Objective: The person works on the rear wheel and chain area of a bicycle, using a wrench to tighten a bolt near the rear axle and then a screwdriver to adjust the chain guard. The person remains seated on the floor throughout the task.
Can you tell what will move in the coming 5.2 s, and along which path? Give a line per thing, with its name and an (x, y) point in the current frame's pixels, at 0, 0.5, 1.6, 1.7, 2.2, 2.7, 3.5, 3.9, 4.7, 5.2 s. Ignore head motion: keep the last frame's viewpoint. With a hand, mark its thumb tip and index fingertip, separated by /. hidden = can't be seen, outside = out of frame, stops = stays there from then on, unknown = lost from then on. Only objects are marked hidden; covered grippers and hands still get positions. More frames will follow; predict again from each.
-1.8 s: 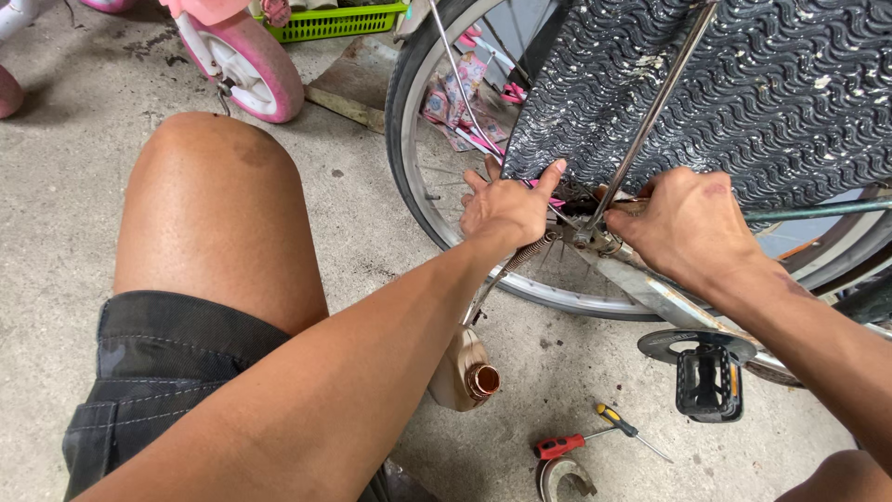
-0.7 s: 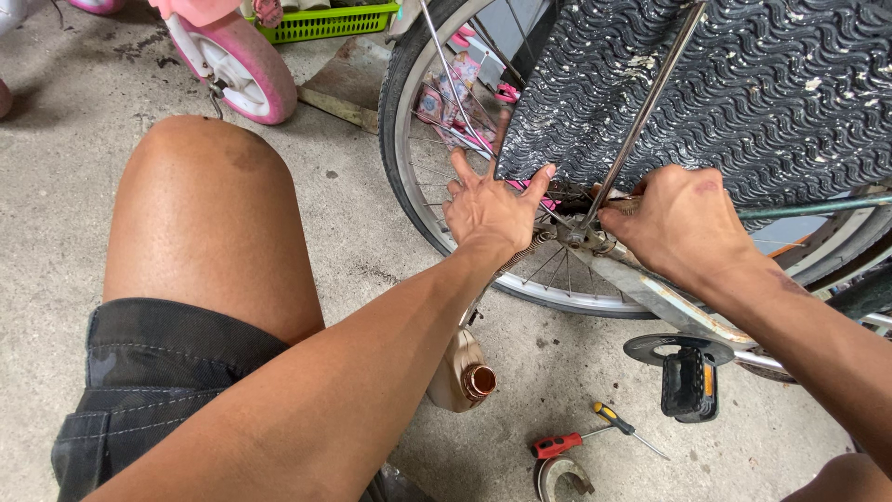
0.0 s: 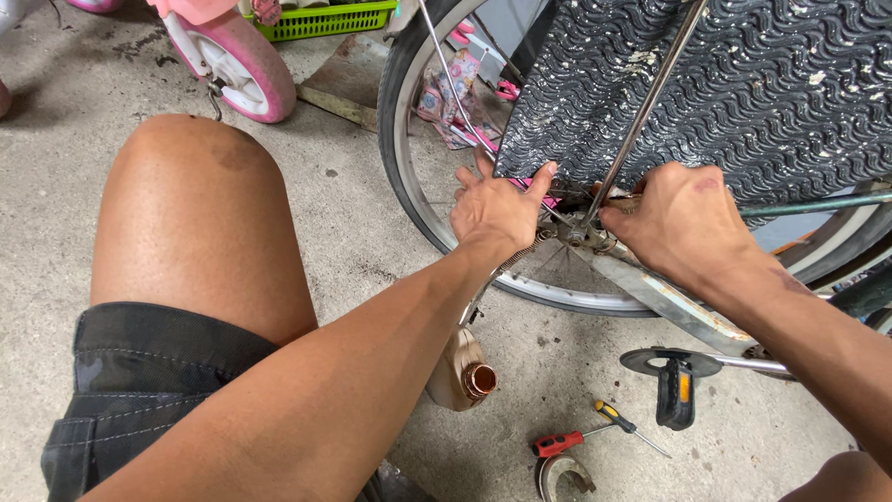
black bicycle pedal with crank: (676, 390) (673, 393) (676, 403) (676, 405) (676, 399) (681, 394) (681, 408) (678, 407) (682, 405) (694, 412)
left hand: (555, 165)/(471, 157) (553, 164)/(479, 155) (549, 172)/(479, 123) (551, 170)/(483, 114) (552, 169)/(492, 148) (553, 162)/(494, 184) (547, 172)/(468, 138) (547, 176)/(493, 169) (547, 172)/(493, 202) (544, 176)/(494, 164)
right hand: (605, 211)/(644, 214) (608, 211)/(656, 218) (609, 215)/(657, 225) (609, 215)/(646, 221) (610, 215)/(659, 226) (609, 210)/(655, 211) (610, 215)/(654, 213) (603, 215)/(649, 215) (602, 215)/(645, 219) (604, 214)/(642, 210)

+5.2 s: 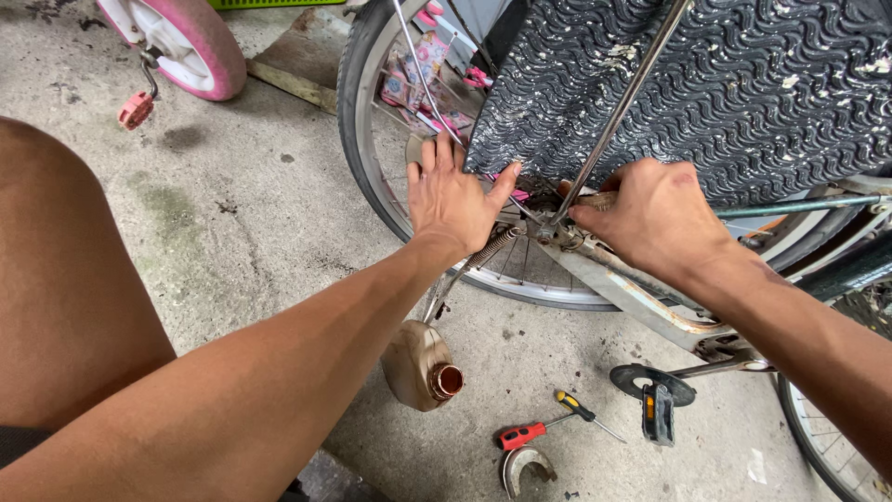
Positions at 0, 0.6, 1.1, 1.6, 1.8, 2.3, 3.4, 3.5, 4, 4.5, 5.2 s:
black bicycle pedal with crank: (658, 411) (674, 415) (686, 420) (702, 429) (714, 433) (741, 436) (764, 442) (765, 442) (778, 447) (808, 448) (822, 446)
left hand: (516, 171)/(463, 157) (517, 170)/(467, 203) (519, 163)/(475, 184) (520, 164)/(468, 204) (518, 168)/(467, 208) (515, 169)/(457, 176) (518, 170)/(465, 198) (518, 170)/(465, 190) (519, 164)/(460, 190) (517, 170)/(477, 199) (523, 160)/(461, 176)

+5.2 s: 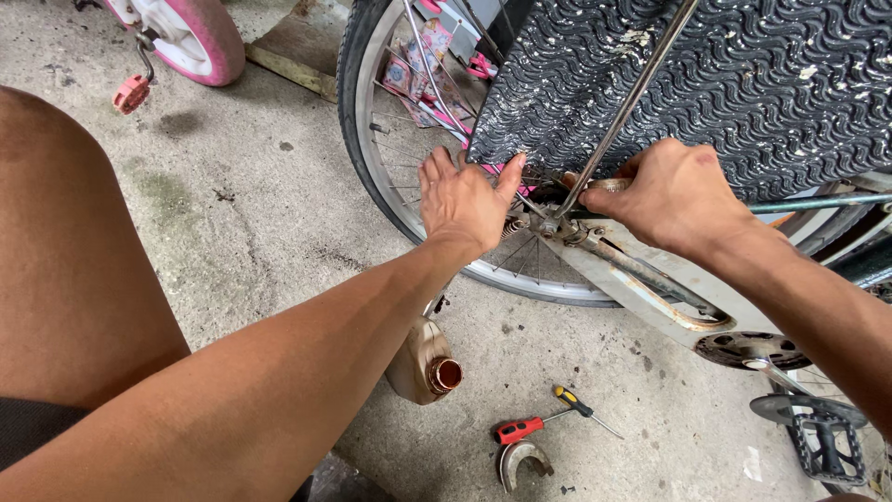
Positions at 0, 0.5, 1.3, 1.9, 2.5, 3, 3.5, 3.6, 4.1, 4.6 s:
black bicycle pedal with crank: (827, 446) (850, 449) (863, 446) (853, 404) (858, 394) (857, 392) (855, 381) (852, 377) (846, 374) (840, 369)
left hand: (527, 151)/(464, 166) (522, 158)/(470, 197) (523, 159)/(474, 172) (523, 158)/(453, 153) (524, 160)/(462, 151) (524, 159)/(476, 203) (524, 161)/(460, 149) (523, 162)/(462, 160) (526, 160)/(467, 165) (526, 159)/(474, 177)
right hand: (588, 196)/(625, 197) (581, 194)/(617, 196) (590, 187)/(625, 191) (582, 192)/(627, 202) (585, 190)/(634, 200) (583, 190)/(634, 208) (582, 188)/(638, 207) (584, 187)/(637, 209) (589, 186)/(640, 216) (584, 187)/(645, 218)

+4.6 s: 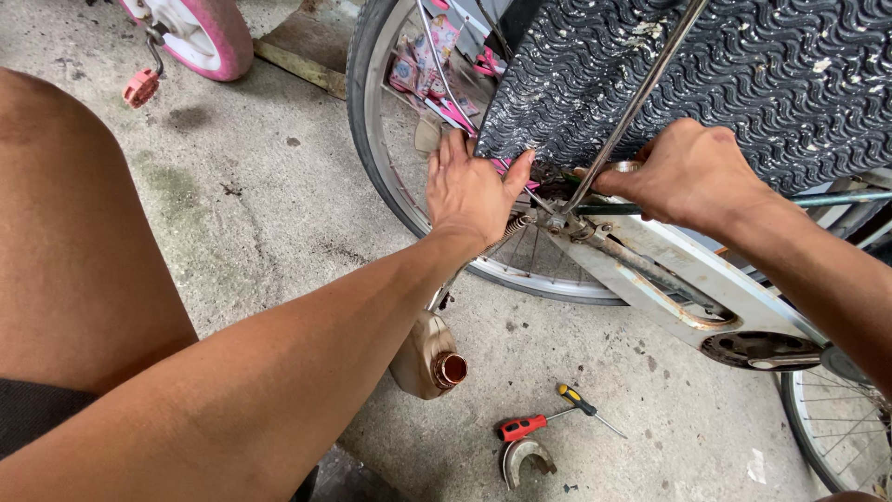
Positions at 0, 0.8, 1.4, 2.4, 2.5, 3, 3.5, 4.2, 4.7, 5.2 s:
black bicycle pedal with crank: (850, 367) (853, 373) (786, 364) (686, 365) (676, 364) (650, 372) (647, 370) (640, 390) (651, 401) (660, 405)
left hand: (534, 154)/(482, 173) (531, 154)/(465, 156) (527, 154)/(491, 213) (531, 155)/(446, 160) (532, 153)/(448, 157) (531, 150)/(450, 117) (527, 153)/(468, 168) (532, 153)/(447, 138) (530, 155)/(448, 134) (531, 152)/(445, 111)
right hand: (593, 182)/(654, 214) (601, 178)/(652, 205) (597, 177)/(647, 207) (591, 175)/(640, 203) (592, 176)/(646, 207) (596, 177)/(648, 207) (596, 174)/(647, 205) (597, 177)/(652, 207) (597, 174)/(644, 200) (597, 175)/(646, 196)

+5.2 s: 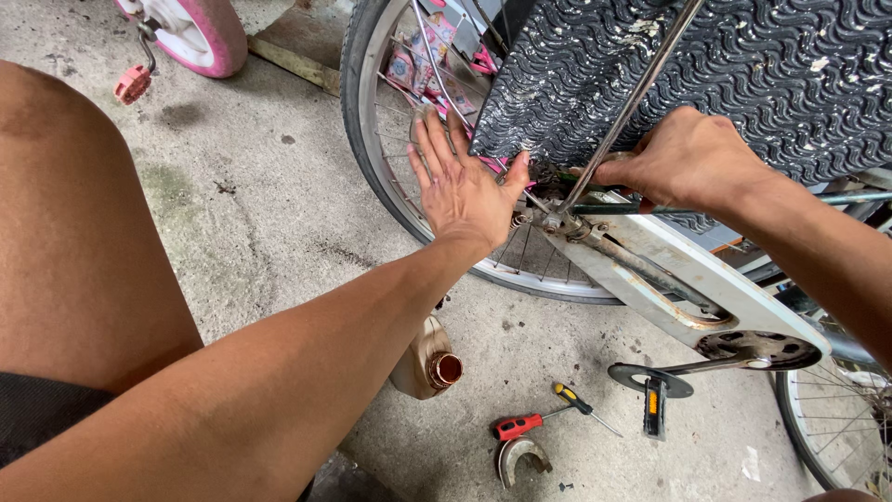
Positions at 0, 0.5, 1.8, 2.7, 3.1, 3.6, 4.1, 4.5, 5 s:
black bicycle pedal with crank: (655, 406) (676, 414) (786, 440) (791, 440) (795, 444) (807, 445) (831, 453) (843, 454) (846, 454)
left hand: (527, 151)/(440, 109) (522, 154)/(448, 163) (526, 149)/(440, 110) (525, 157)/(482, 179) (526, 156)/(464, 150) (525, 155)/(450, 155) (526, 154)/(483, 199) (523, 162)/(451, 154) (524, 155)/(446, 127)
right hand: (593, 174)/(642, 196) (597, 171)/(646, 199) (593, 174)/(642, 196) (597, 189)/(601, 190) (599, 186)/(645, 203) (588, 183)/(640, 194) (600, 177)/(645, 200) (595, 176)/(646, 198) (587, 180)/(625, 190)

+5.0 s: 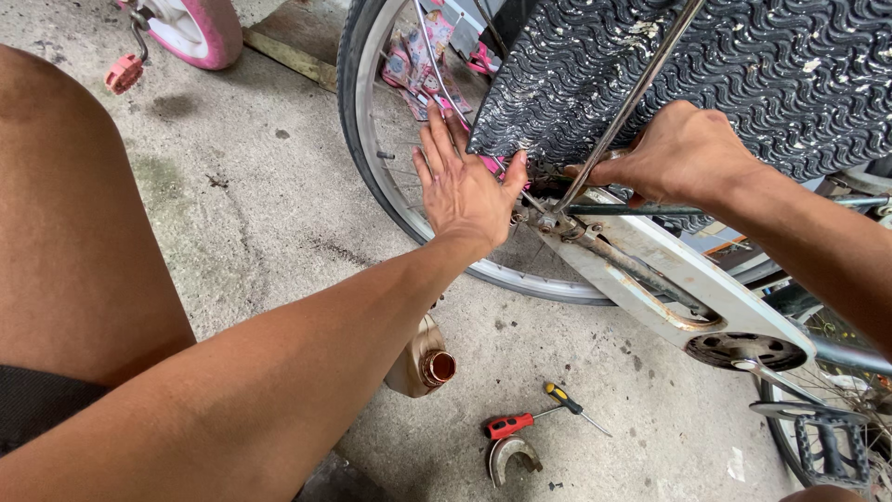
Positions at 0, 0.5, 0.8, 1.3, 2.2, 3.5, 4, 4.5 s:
black bicycle pedal with crank: (832, 448) (865, 446) (874, 444) (874, 440) (886, 428) (865, 383) (860, 378) (865, 370)
left hand: (522, 152)/(444, 123) (521, 155)/(443, 142) (521, 158)/(447, 130) (522, 156)/(448, 139) (524, 149)/(445, 116) (520, 153)/(438, 110) (525, 152)/(469, 152) (522, 163)/(454, 173)
right hand: (584, 177)/(621, 189) (592, 176)/(638, 197) (592, 178)/(623, 188) (595, 181)/(612, 179) (587, 180)/(603, 179) (586, 179)/(620, 188) (593, 182)/(601, 180) (597, 183)/(612, 188)

